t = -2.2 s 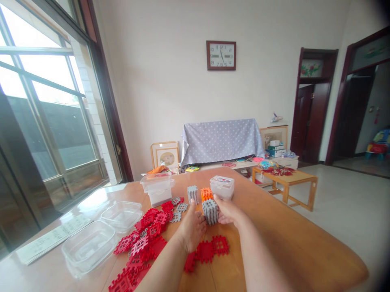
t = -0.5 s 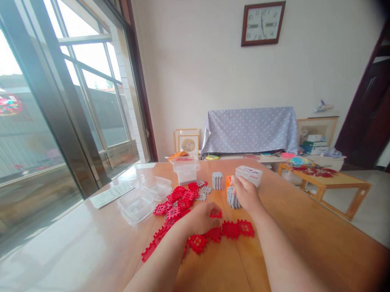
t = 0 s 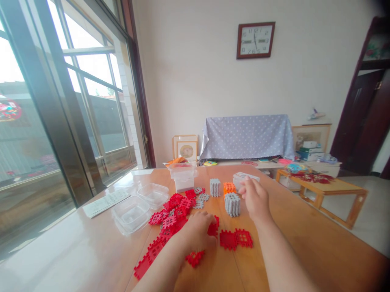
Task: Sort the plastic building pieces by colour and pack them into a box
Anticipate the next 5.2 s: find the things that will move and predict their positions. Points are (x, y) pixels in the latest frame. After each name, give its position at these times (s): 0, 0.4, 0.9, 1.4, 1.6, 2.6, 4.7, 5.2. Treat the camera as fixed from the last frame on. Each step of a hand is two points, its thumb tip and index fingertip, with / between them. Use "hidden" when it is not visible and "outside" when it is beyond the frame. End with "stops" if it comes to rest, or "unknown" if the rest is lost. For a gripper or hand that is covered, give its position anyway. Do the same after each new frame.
small red square piece: (213, 221) (213, 221) (213, 221) (216, 222) (215, 221) (204, 209) hidden hidden
small red square piece: (229, 239) (229, 239) (229, 239) (229, 239) (229, 239) hidden (207, 214) (206, 213)
left hand: (215, 241)/(217, 229) (212, 203)/(210, 196) (208, 211)/(208, 215) (213, 224)/(212, 230) (218, 227)/(220, 225) (196, 193)/(195, 201) (202, 208)/(199, 209) (203, 206)/(199, 209)
right hand: (248, 178)/(241, 183) (251, 177)/(244, 183) (246, 178)/(240, 184) (244, 178)/(238, 184) (244, 179)/(238, 184) (216, 194)/(213, 199) (213, 214)/(209, 208) (215, 213)/(211, 206)

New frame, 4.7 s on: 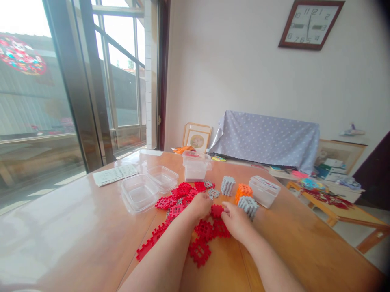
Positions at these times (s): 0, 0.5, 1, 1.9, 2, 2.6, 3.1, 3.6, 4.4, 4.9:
left hand: (215, 204)/(211, 205) (217, 203)/(212, 205) (218, 198)/(213, 202) (206, 183)/(204, 188) (205, 183)/(204, 188) (205, 183)/(204, 188) (194, 177)/(194, 180) (197, 179)/(197, 182) (216, 197)/(212, 197) (216, 205)/(216, 209)
right hand: (224, 213)/(220, 206) (226, 213)/(222, 204) (227, 213)/(224, 202) (211, 221)/(211, 228) (214, 217)/(213, 227) (212, 226)/(209, 223) (206, 214)/(202, 207) (203, 216)/(201, 215) (225, 201)/(225, 193) (227, 208)/(222, 203)

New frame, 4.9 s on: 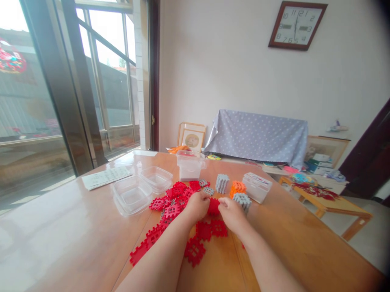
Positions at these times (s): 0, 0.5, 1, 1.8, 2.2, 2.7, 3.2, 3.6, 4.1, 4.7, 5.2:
small red square piece: (204, 230) (204, 230) (204, 230) (205, 223) (212, 206) (213, 204) (214, 205) (213, 208) stops
left hand: (210, 204)/(210, 207) (205, 205)/(207, 206) (208, 205)/(208, 207) (207, 199)/(207, 200) (212, 199)/(211, 199) (209, 199)/(208, 197) (209, 202)/(214, 201) (206, 204)/(208, 204) (206, 206)/(207, 207) stops
right hand: (221, 206)/(216, 201) (221, 208)/(216, 203) (222, 208)/(217, 202) (210, 226)/(205, 225) (215, 203)/(211, 196) (221, 206)/(219, 195) (222, 207)/(216, 201) (223, 207)/(220, 198) (220, 211)/(218, 206) (221, 210)/(218, 203) (224, 211)/(220, 208)

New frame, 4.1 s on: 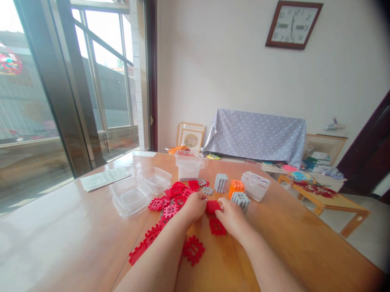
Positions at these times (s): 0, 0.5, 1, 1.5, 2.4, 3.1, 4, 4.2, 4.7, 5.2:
small red square piece: hidden hidden hidden hidden (178, 236) (179, 239) (213, 195) (213, 198) (213, 201) (212, 204)
right hand: (219, 210)/(217, 206) (220, 209)/(217, 202) (223, 210)/(219, 207) (215, 206)/(209, 203) (199, 233)/(190, 223) (180, 246)/(175, 240) (220, 194)/(219, 190) (219, 205)/(218, 190) (220, 207)/(217, 200) (218, 210)/(218, 209)

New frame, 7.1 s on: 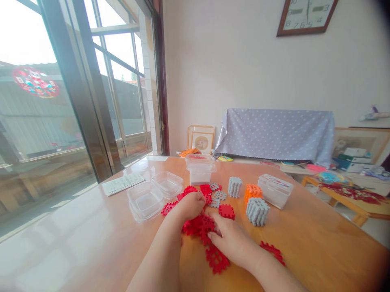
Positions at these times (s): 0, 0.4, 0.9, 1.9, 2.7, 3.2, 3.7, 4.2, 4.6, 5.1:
small red square piece: hidden hidden hidden hidden hidden hidden hidden (224, 197) (230, 199) (231, 203)
left hand: (202, 207)/(207, 209) (192, 193)/(195, 193) (192, 199)/(190, 192) (187, 191)/(188, 185) (189, 196)/(191, 191) (192, 202)/(190, 196) (187, 193)/(189, 191) (220, 199)/(223, 197) (227, 198)/(223, 196) (230, 210)/(229, 200)
right hand: (212, 235)/(207, 222) (206, 246)/(205, 227) (206, 247)/(202, 225) (213, 234)/(205, 224) (223, 213)/(218, 207) (227, 208)/(222, 204) (227, 207)/(223, 204) (239, 195)/(233, 195) (236, 200)/(235, 192) (237, 204)/(233, 197)

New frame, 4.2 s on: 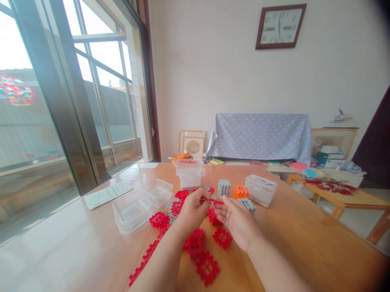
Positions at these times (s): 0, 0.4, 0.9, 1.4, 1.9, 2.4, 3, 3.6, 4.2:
small red square piece: (211, 200) (217, 202) (218, 206) (216, 211) (215, 213) stops
left hand: (207, 203)/(211, 201) (214, 202)/(211, 199) (218, 213)/(217, 203) (210, 218)/(213, 215) (206, 216)/(212, 207) (209, 220)/(212, 211) (186, 202)/(188, 203) (187, 215)/(188, 208) (179, 194)/(180, 190)
right hand: (225, 198)/(220, 198) (222, 203)/(222, 195) (224, 207)/(222, 200) (225, 215)/(222, 217) (226, 218)/(225, 220) (223, 219)/(221, 217) (225, 215)/(221, 205) (224, 214)/(220, 208) (223, 213)/(219, 209)

